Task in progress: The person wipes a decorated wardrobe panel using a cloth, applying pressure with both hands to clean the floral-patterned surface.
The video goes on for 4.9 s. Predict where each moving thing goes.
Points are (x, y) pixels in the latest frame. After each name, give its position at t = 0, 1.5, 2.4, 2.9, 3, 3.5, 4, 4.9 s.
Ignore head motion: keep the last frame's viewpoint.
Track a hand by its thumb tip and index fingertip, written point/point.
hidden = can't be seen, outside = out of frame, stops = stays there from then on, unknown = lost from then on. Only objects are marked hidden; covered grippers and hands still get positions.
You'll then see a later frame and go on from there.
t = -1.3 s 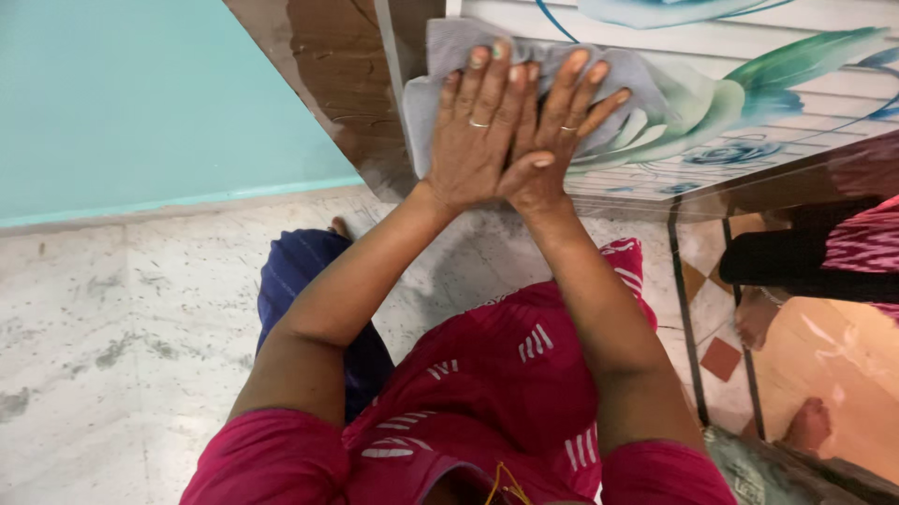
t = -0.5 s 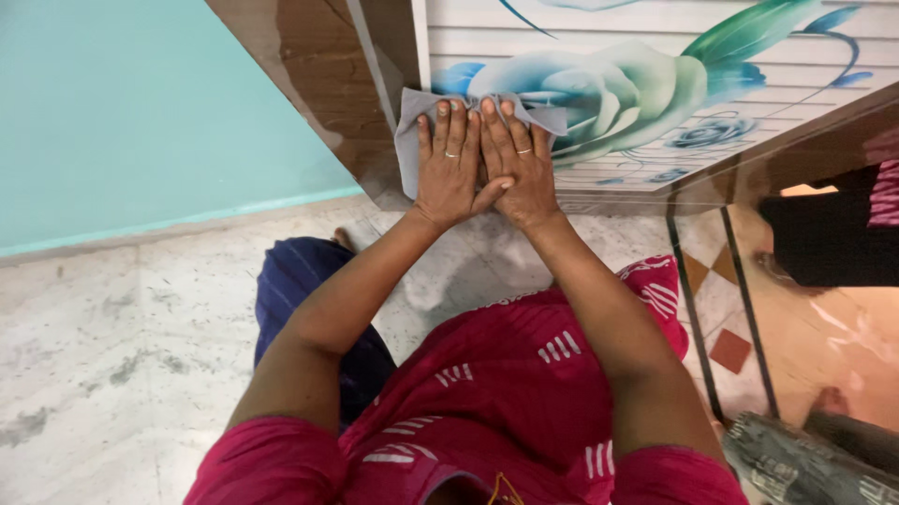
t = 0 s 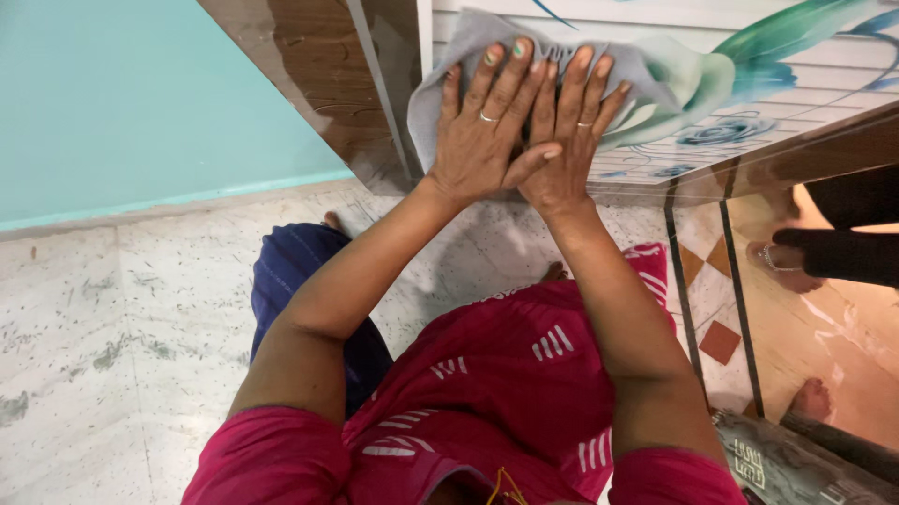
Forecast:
gray cleaning cloth: (527, 87) (625, 92) (640, 135) (537, 101) (535, 94) (537, 68) (527, 72) (530, 82)
left hand: (551, 147)/(534, 62) (635, 165)/(633, 77) (659, 172)/(690, 111) (543, 141)/(531, 78) (547, 142)/(531, 74) (552, 120)/(512, 37) (535, 121)/(501, 58) (537, 123)/(516, 63)
right hand: (520, 116)/(552, 73) (604, 104)/(659, 60) (656, 136)/(718, 111) (512, 114)/(551, 73) (517, 109)/(554, 68) (534, 91)/(596, 44) (526, 87)/(548, 54) (515, 98)/(545, 60)

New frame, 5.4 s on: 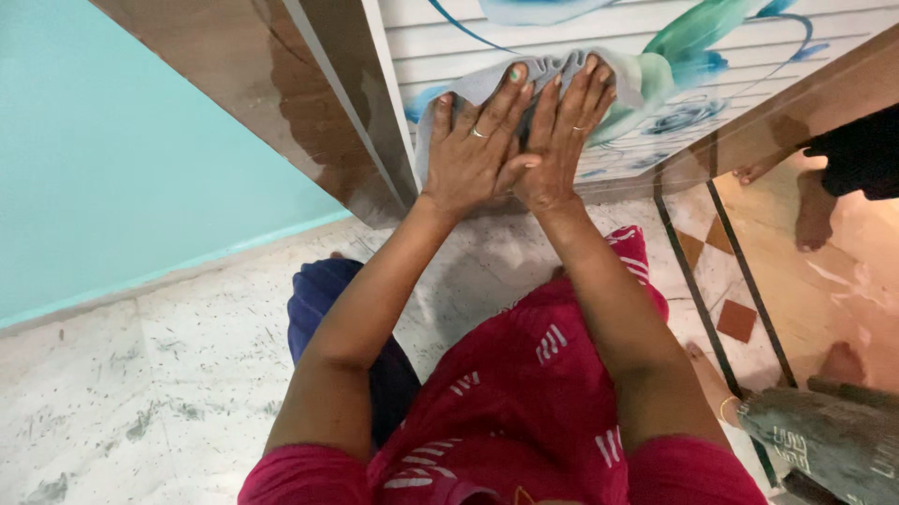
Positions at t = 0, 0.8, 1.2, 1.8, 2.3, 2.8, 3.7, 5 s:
gray cleaning cloth: (523, 104) (478, 127) (499, 104) (444, 152) (468, 124) (460, 115) (572, 111) (461, 138)
left hand: (537, 154)/(523, 84) (493, 175)/(474, 120) (518, 153)/(498, 76) (470, 183)/(445, 138) (488, 172)/(471, 107) (485, 151)/(456, 91) (581, 157)/(578, 107) (468, 488)/(525, 484)
right hand: (506, 121)/(551, 79) (475, 155)/(483, 116) (481, 122)/(526, 86) (454, 177)/(455, 143) (463, 144)/(487, 111) (463, 128)/(472, 94) (574, 141)/(613, 102) (448, 141)/(448, 106)

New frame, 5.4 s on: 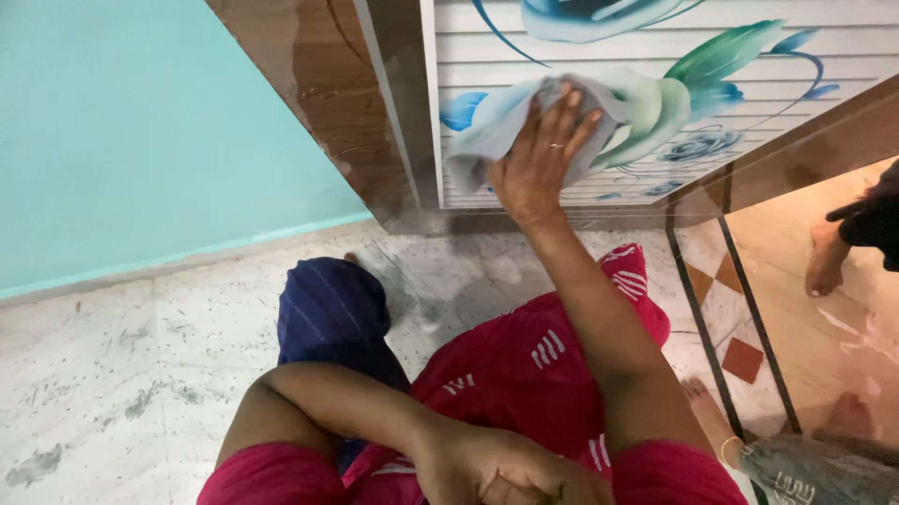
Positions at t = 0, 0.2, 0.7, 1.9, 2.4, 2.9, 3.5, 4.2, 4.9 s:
gray cleaning cloth: (537, 129) (484, 153) (516, 133) (478, 116) (488, 112) (515, 102) (583, 91) (657, 111) (505, 146)
right hand: (483, 149)/(539, 101) (457, 163)/(469, 118) (486, 141)/(526, 92) (483, 134)/(500, 88) (484, 130)/(496, 87) (514, 126)/(538, 84) (586, 106)/(615, 63) (648, 130)/(717, 102) (499, 164)/(516, 129)

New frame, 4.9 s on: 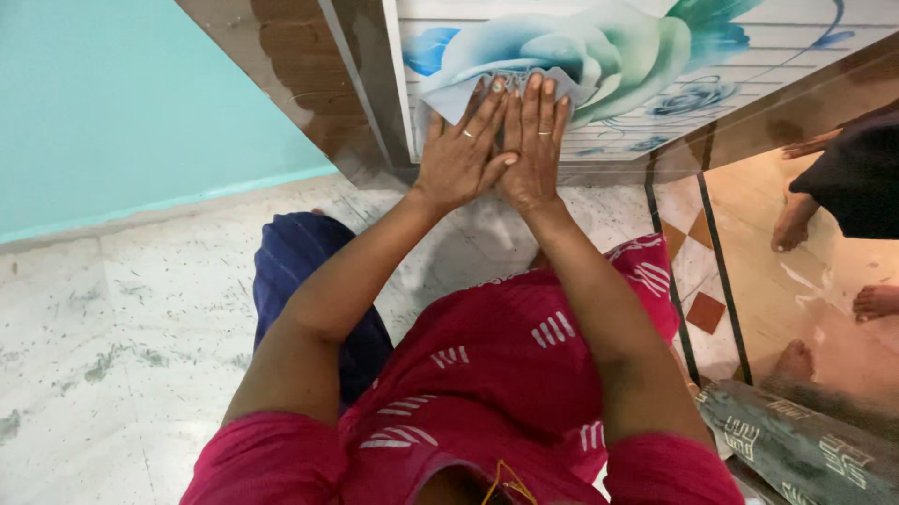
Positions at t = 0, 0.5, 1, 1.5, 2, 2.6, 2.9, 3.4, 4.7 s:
gray cleaning cloth: (503, 107) (503, 61) (473, 96) (523, 100) (567, 63) (518, 60) (646, 21) (664, 85) (503, 78)
left hand: (512, 152)/(499, 94) (514, 125)/(506, 46) (478, 137)/(462, 86) (539, 151)/(524, 93) (586, 128)/(581, 52) (535, 107)/(518, 38) (678, 76)/(688, 4) (673, 126)/(679, 81) (517, 125)/(511, 56)
right hand: (495, 127)/(515, 88) (484, 96)/(533, 42) (463, 118)/(471, 80) (520, 127)/(534, 92) (553, 92)/(605, 48) (508, 85)/(534, 37) (658, 57)/(726, 3) (676, 112)/(730, 66) (499, 92)/(531, 50)

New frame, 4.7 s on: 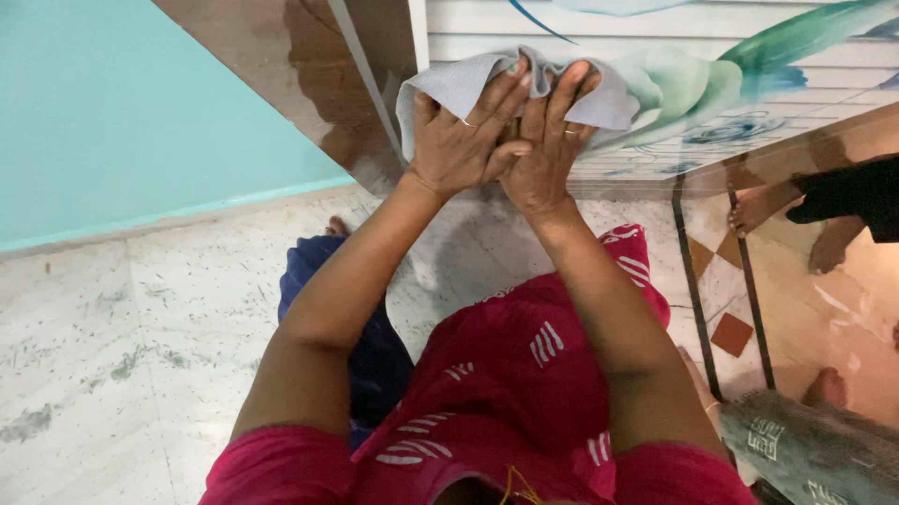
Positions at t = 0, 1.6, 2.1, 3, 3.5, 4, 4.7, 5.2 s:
gray cleaning cloth: (513, 98) (475, 120) (541, 115) (660, 106) (542, 104) (537, 94) (534, 88) (512, 90)
left hand: (528, 146)/(520, 76) (476, 166)/(459, 105) unknown
right hand: (509, 111)/(541, 71) (458, 144)/(477, 98) unknown

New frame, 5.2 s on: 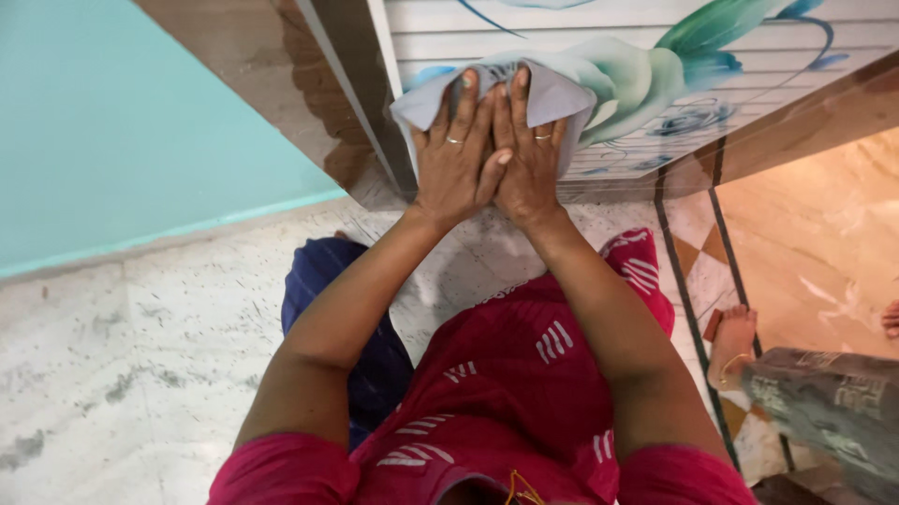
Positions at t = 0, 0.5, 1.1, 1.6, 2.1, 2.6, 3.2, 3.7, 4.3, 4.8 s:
gray cleaning cloth: (492, 107) (519, 110) (482, 105) (500, 107) (458, 131) (605, 94) (694, 94) (500, 116) (534, 107) (510, 113)
left hand: (504, 147)/(491, 90) (539, 146)/(536, 92) (500, 145)/(481, 90) (529, 150)/(510, 92) (471, 471)/(549, 392) outside outside (530, 369)/(579, 304) (591, 202)/(565, 132) (529, 171)/(493, 121)
right hand: (489, 139)/(498, 90) (520, 147)/(545, 89) (486, 138)/(491, 90) (499, 138)/(518, 89) (412, 158)/(415, 118) (538, 86)/(583, 38) (566, 76)/(618, 36) (479, 140)/(483, 98) (493, 158)/(509, 116) (497, 136)/(513, 90)

